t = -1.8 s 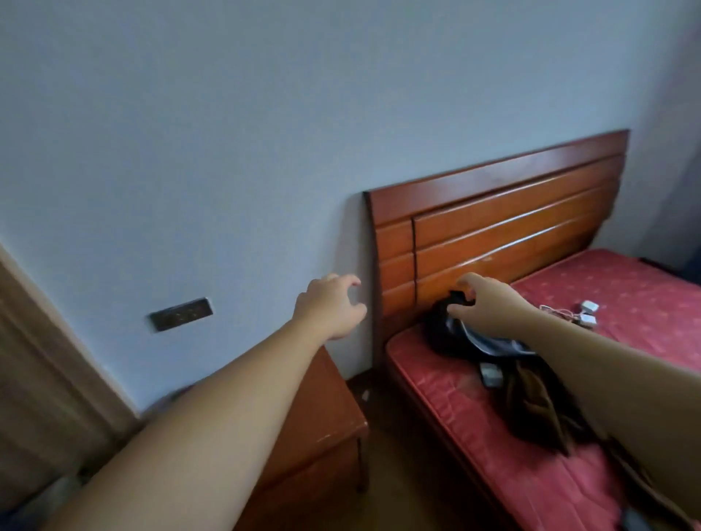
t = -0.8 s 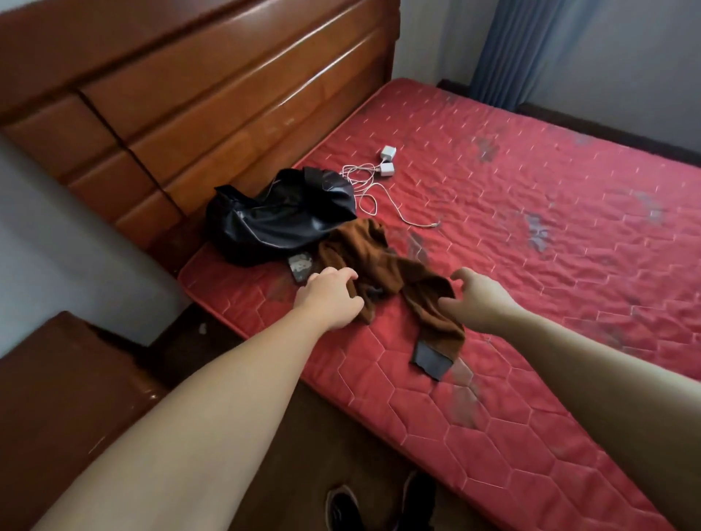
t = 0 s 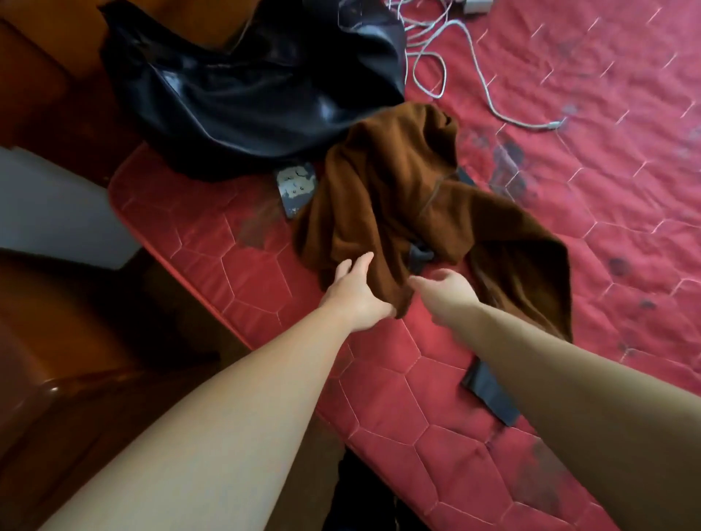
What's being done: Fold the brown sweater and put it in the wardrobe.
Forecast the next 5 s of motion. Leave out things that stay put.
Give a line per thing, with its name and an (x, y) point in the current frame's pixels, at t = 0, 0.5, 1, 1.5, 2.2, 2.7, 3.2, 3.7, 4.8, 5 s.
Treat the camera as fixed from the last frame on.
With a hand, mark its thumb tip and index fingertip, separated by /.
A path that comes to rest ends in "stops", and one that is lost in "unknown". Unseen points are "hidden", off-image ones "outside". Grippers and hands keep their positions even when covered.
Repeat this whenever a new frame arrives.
brown sweater with grey trim: (411, 208) (406, 192) (629, 66) outside outside outside hidden outside (698, 374) (682, 383)
left hand: (397, 309)/(370, 251) (375, 187)/(384, 162) unknown
right hand: (410, 278)/(419, 282) (428, 148)/(419, 171) unknown

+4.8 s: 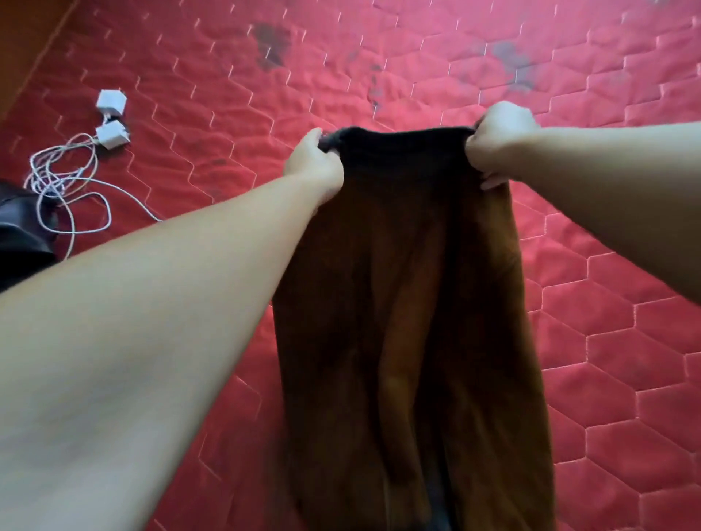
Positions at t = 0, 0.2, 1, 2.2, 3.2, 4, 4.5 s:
brown sweater with grey trim: (407, 339) (409, 342) (409, 361) (425, 403) (416, 420) (411, 378) (411, 395)
left hand: (328, 157)/(318, 126) (384, 264)/(378, 224) (400, 471)/(385, 430) outside/(380, 485) outside/(506, 530) (386, 464)/(398, 447) (314, 497)/(333, 474)
right hand: (480, 144)/(476, 148) (419, 227)/(424, 197) (428, 469)/(431, 426) outside/(505, 501) (517, 480)/(509, 434) (465, 403)/(491, 383) outside

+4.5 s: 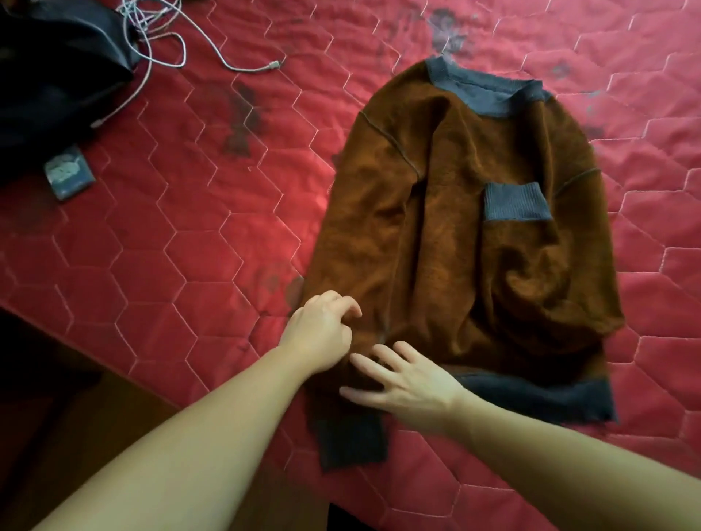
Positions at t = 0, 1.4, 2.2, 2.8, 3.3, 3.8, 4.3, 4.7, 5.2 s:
brown sweater with grey trim: (460, 246) (455, 252) (454, 278) (450, 272) (425, 277) (384, 262) (378, 263) (379, 268) (375, 310)
left hand: (339, 322)/(360, 311) (330, 394)/(355, 347) (487, 474)/(503, 414) (560, 434)/(574, 348) (502, 306)/(519, 315) (327, 316)/(328, 315) (308, 345)/(307, 347) (320, 332)/(295, 352) (308, 398)/(302, 394)
right hand: (391, 404)/(353, 386) (552, 420)/(536, 372) (564, 436)/(590, 415) (579, 343)/(580, 362) (479, 321)/(488, 314) (311, 365)/(327, 328) (347, 427)/(343, 368) (382, 366)/(431, 331) (393, 429)/(403, 428)

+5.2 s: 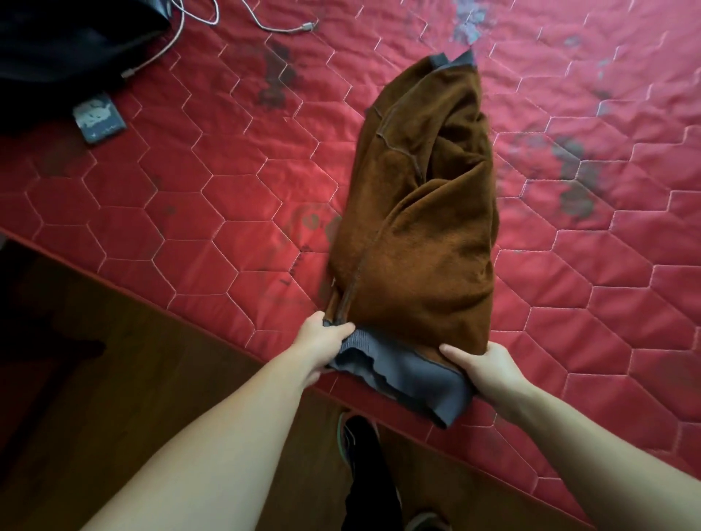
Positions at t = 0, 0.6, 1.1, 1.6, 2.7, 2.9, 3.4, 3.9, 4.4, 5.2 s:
brown sweater with grey trim: (416, 241) (459, 320) (436, 242) (426, 175) (424, 188) (426, 191) (421, 195) (433, 219) (436, 237) (416, 251)
left hand: (353, 324)/(344, 324) (366, 372)/(397, 339) (371, 261)/(384, 226) (371, 89)/(371, 100) (413, 189)/(412, 158) (414, 223)/(416, 189) (403, 267)/(404, 201) (402, 241)/(395, 228) (425, 194)/(416, 190) (403, 222)/(361, 210)
right hand: (438, 347)/(446, 348) (555, 398)/(518, 365) (499, 256)/(493, 252) (495, 128)/(493, 161) (424, 201)/(421, 176) (421, 244)/(428, 202) (428, 263)/(421, 201) (441, 250)/(429, 240) (430, 213)/(438, 233) (442, 218)/(465, 204)

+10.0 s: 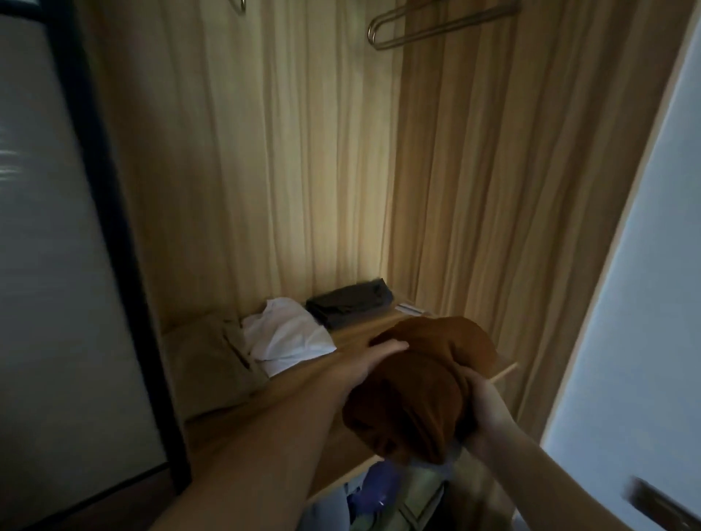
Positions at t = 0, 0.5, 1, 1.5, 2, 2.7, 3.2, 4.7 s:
brown sweater with grey trim: (422, 383) (405, 333) (391, 316) (384, 311) (388, 307) (408, 317) stops
sliding wardrobe door: (60, 307) (60, 307) (60, 307) (60, 307) (60, 307) (60, 307) (60, 307) (195, 262)
left hand: (415, 339)/(409, 346) (400, 320)/(397, 303) (384, 320)/(388, 299) (378, 316)/(381, 294) (381, 311)/(378, 290) (365, 341)/(352, 318) (258, 368)/(267, 297) (297, 357)/(338, 259)
right hand: (442, 362)/(437, 368) (404, 334)/(425, 345) (396, 302)/(395, 290) (389, 299)/(388, 291) (390, 299)/(394, 286) (365, 339)/(365, 309) (244, 389)/(251, 411) (366, 320)/(367, 315)

